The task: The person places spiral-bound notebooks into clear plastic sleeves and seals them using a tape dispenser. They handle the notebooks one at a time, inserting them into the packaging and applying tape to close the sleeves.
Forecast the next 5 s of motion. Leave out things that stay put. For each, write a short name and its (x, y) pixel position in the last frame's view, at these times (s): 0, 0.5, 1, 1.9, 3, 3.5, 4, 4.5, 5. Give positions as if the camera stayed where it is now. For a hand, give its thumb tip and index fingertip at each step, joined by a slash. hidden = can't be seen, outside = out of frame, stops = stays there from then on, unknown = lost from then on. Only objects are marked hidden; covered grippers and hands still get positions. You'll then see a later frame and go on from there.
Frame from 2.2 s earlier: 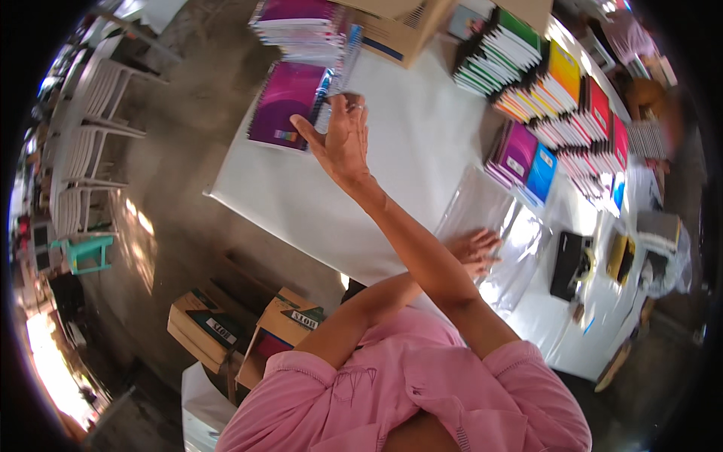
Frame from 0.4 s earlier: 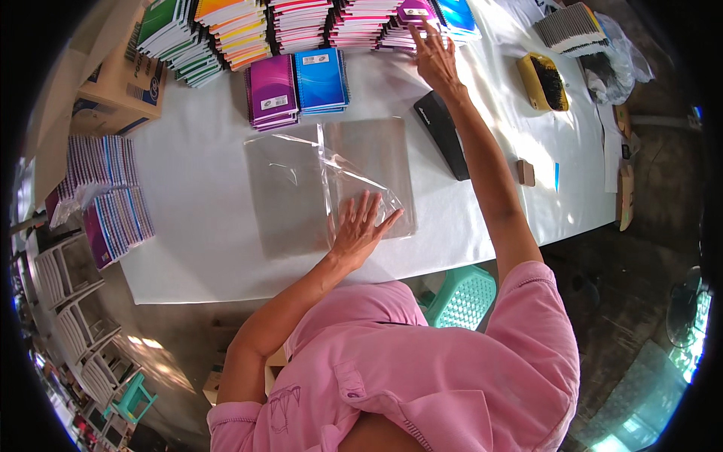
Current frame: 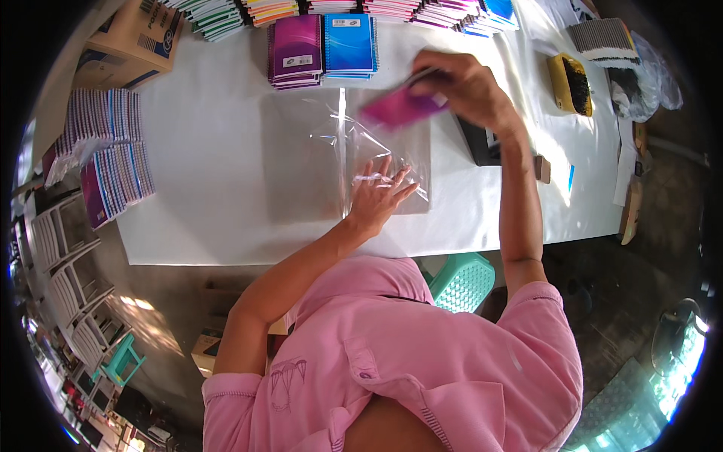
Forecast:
purple spiral notebook: (403, 104) (350, 122) (349, 149) (343, 157) (338, 160) (344, 153) (346, 141) (351, 144) (351, 144)
pink spiral notebook: outside outside outside outside outside outside outside (383, 12) (327, 152)
left hand: (385, 202)/(417, 185) (399, 198)/(413, 175) (376, 207)/(396, 194) (335, 175)/(332, 138) (328, 169)/(346, 143) (327, 170)/(349, 145) (344, 169)/(369, 141) (383, 181)/(393, 153) (382, 200)/(398, 177)
right hand: (417, 88)/(416, 76) (346, 139)/(335, 124) (380, 167)/(387, 146) (373, 174)/(379, 158) (423, 193)/(419, 168) (455, 75)/(454, 58) (462, 13)/outside outside (325, 133)/(306, 131)

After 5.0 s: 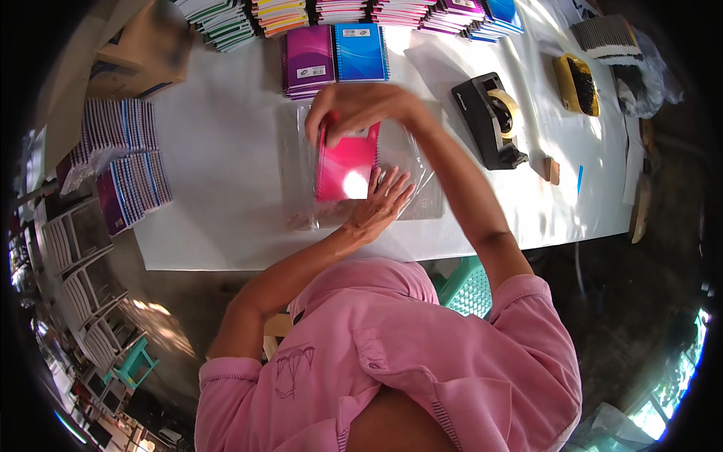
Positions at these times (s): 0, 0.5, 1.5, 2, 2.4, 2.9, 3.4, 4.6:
red spiral notebook: hidden hidden (363, 151) (376, 160) stops
green spiral notebook: outside outside outside outside outside (215, 103) (236, 172) (348, 134)
purple spiral notebook: (310, 56) (310, 56) (310, 56) (310, 56) (310, 56) (311, 56) (312, 52) (371, 163)
purple spiral notebook: hidden hidden hidden hidden hidden hidden (295, 74) (307, 56)
left hand: (395, 206)/(411, 183) (385, 205)/(408, 191) (271, 16)/outside (291, 113)/(269, 74) outside (195, 122)/(206, 109) (226, 181)/(234, 165) (309, 61)/(266, 43)
right hand: (341, 144)/(323, 141) (362, 44)/(366, 43) (358, 191)/(351, 179) (389, 122)/(382, 109) outside (308, 64)/(346, 35) (315, 55)/(347, 34) (368, 57)/(342, 44)

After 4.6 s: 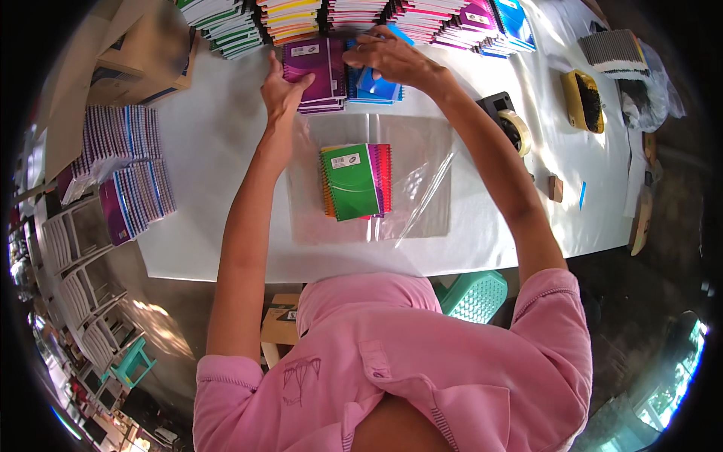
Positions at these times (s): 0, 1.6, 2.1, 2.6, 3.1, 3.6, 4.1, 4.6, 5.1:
blue spiral notebook: (378, 62) (389, 180) (389, 180) (389, 180) hidden hidden hidden hidden hidden
purple spiral notebook: (308, 68) (380, 173) (380, 173) (380, 173) (380, 173) hidden hidden hidden hidden
pink spiral notebook: hidden (349, 169) (333, 186) (356, 164) (371, 187) (371, 187) (380, 189) (379, 194) hidden
blue spiral notebook: (514, 20) (514, 20) (509, 15) (508, 22) (400, 119) (343, 193) (346, 192) (343, 197) (352, 231)
left hand: (310, 74)/(266, 55) (332, 150)/(316, 120) (320, 177)/(302, 148) (370, 201)/(402, 194) (317, 165)/(292, 144) (345, 179)/(306, 156) (339, 177)/(307, 155) (339, 190)/(312, 160) (348, 233)/(318, 164)
right hand: (371, 71)/(345, 58) (509, 29)/(500, 14) (495, 3)/outside (502, 11)/(494, 3) (411, 169)/(388, 176) (399, 188)/(408, 182) (366, 168)/(390, 168) (354, 181)/(379, 155) (360, 240)/(365, 178)

